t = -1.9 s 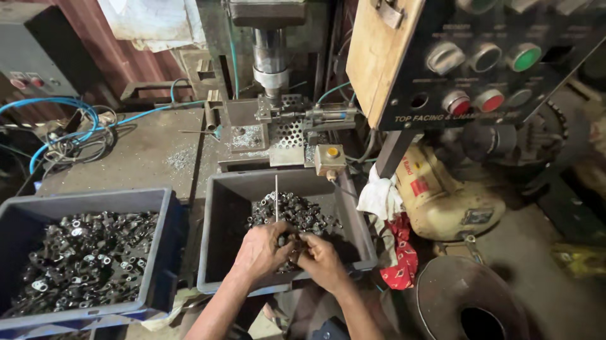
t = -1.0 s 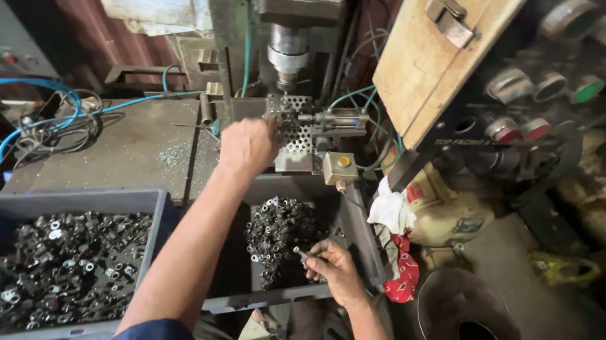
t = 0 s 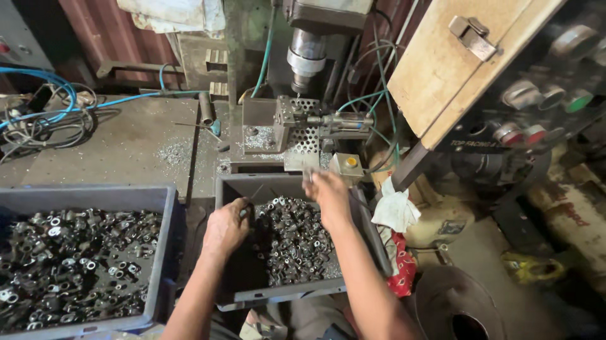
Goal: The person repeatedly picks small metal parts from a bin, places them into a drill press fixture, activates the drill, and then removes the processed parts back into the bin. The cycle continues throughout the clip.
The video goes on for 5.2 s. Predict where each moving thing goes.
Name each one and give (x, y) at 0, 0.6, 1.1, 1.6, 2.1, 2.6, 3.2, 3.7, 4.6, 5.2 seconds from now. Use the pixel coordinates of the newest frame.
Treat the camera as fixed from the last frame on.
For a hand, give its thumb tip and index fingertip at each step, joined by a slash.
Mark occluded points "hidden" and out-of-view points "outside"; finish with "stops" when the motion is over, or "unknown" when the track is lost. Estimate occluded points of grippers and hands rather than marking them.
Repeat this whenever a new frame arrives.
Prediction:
thin metal pick tool: (251, 201) (253, 196) (253, 196) (221, 201) (44, 210) (41, 232) hidden hidden hidden (270, 274)
small dark metal rocker part: (309, 176) (301, 127) stops
left hand: (245, 214)/(247, 200) (246, 215)/(248, 198) (247, 213)/(249, 197) (220, 206)/(225, 193) (57, 247)/(58, 241) (56, 245)/(59, 252) (75, 251)/(69, 256) (72, 258)/(69, 264) (150, 256)/(133, 248) (266, 281)/(275, 251)
right hand: (316, 177)/(314, 172) (310, 122)/(311, 121) (349, 168)/(357, 155) (326, 235)/(339, 207) (325, 257)/(335, 241) (324, 258)/(335, 244) (312, 260)/(322, 246) (317, 259)/(326, 247) (295, 262)/(297, 244) (322, 249)/(321, 238)

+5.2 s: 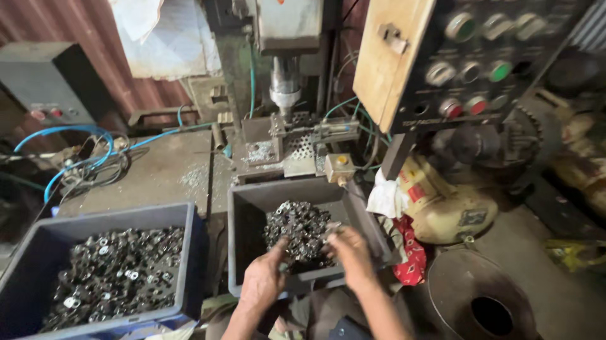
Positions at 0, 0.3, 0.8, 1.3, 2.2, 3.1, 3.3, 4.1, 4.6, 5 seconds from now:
thin metal pick tool: (283, 263) hidden hidden hidden (252, 219) (254, 221) (252, 223) (188, 237) (150, 245) (152, 245)
small dark metal rocker part: (332, 232) (345, 232) (334, 234) (332, 233) (300, 164) (292, 135) (292, 129) stops
left hand: (281, 270)/(286, 242) (267, 212)/(267, 203) (275, 141)/(274, 140) (274, 138)/(273, 136) (251, 225)/(251, 218) (252, 230)/(253, 217) (251, 228)/(251, 216) (180, 235)/(176, 226) (168, 263)/(167, 269) (169, 261)/(170, 268)
right hand: (331, 239)/(330, 230) (341, 239)/(347, 229) (339, 245)/(339, 239) (337, 243)/(337, 239) (307, 169)/(305, 166) (295, 141)/(295, 136) (299, 152)/(301, 143) (334, 237)/(344, 216) (337, 243)/(343, 230) (340, 242)/(346, 229)

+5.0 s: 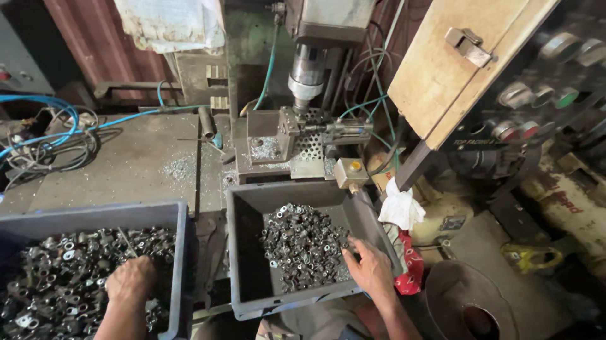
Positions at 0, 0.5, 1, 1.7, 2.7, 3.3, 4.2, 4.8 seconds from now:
thin metal pick tool: (128, 244) (122, 246) (182, 260) (288, 281) (283, 276) (269, 167) (260, 197) (255, 212)
small dark metal rocker part: hidden hidden hidden (316, 282) (344, 248) (355, 246) (350, 239) (318, 188)
left hand: (147, 263)/(148, 271) (150, 262)/(147, 270) (203, 259)/(207, 265) (308, 285)/(302, 295) (282, 281)/(284, 255) (278, 171)/(276, 164) (285, 141)/(281, 141) (252, 223)/(254, 210)
right hand: (345, 251)/(351, 237) (344, 249)/(350, 236) (310, 269)/(311, 244) (307, 300)/(305, 280) (342, 252)/(343, 240) (352, 251)/(354, 246) (354, 245)/(352, 241) (326, 190)/(324, 188)

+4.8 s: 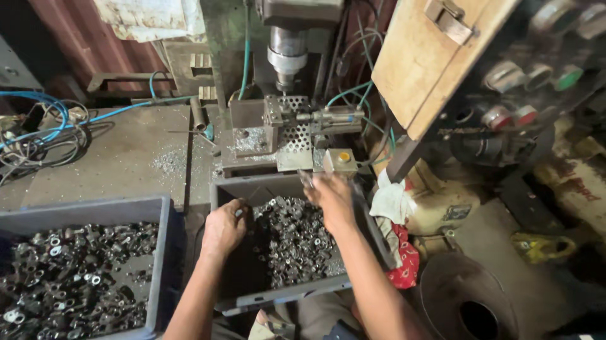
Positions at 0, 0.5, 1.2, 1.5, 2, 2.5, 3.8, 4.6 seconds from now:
thin metal pick tool: (245, 205) (249, 200) (248, 198) (248, 196) (229, 201) (132, 221) hidden (298, 222)
small dark metal rocker part: (307, 179) (294, 126) (290, 116) stops
left hand: (242, 216)/(244, 203) (246, 210)/(245, 198) (246, 208)/(246, 196) (244, 210)/(246, 194) (232, 202)/(232, 190) (133, 253)/(138, 257) (128, 274)/(123, 274) (303, 263)/(305, 240)
right hand: (317, 181)/(316, 179) (303, 125)/(305, 126) (311, 142)/(314, 132) (342, 162)/(351, 157) (328, 246)/(336, 230) (332, 246)/(334, 238) (329, 247)/(328, 241) (317, 238)/(313, 235)

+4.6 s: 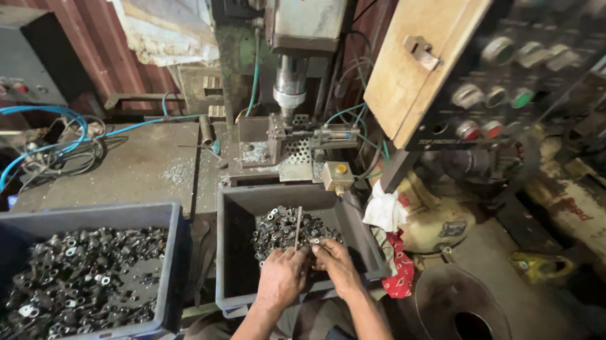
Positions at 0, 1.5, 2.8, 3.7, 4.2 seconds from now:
thin metal pick tool: (298, 230) (265, 147) hidden (255, 209) (254, 209)
small dark metal rocker part: (314, 245) (347, 237) (322, 218) (298, 145) (297, 139)
left hand: (302, 270)/(305, 248) (259, 153)/(261, 148) (246, 221)/(245, 218) (248, 225)/(248, 212) (248, 222)/(248, 210)
right hand: (316, 248)/(312, 246) (345, 246)/(348, 235) (330, 221)/(328, 215) (304, 143)/(306, 144) (299, 146)/(299, 141)

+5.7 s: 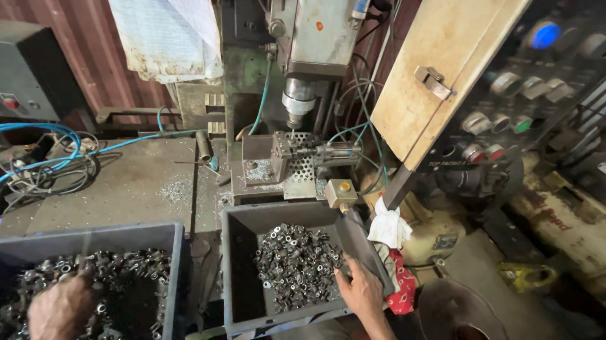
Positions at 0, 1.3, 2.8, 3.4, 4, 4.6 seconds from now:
thin metal pick tool: (85, 249) hidden (278, 294) (265, 187) (256, 186) (248, 185)
small dark metal rocker part: hidden hidden (313, 278) (329, 270) (321, 275) (321, 274)
left hand: (92, 285)/(88, 284) (106, 295)/(90, 293) (287, 287)/(283, 277) (269, 190)/(269, 184) (277, 162)/(273, 161) (260, 185)/(258, 184)
right hand: (337, 272)/(346, 256) (337, 270)/(345, 257) (312, 288)/(308, 272) (325, 281)/(326, 268) (322, 287)/(324, 271) (322, 285)/(324, 274)

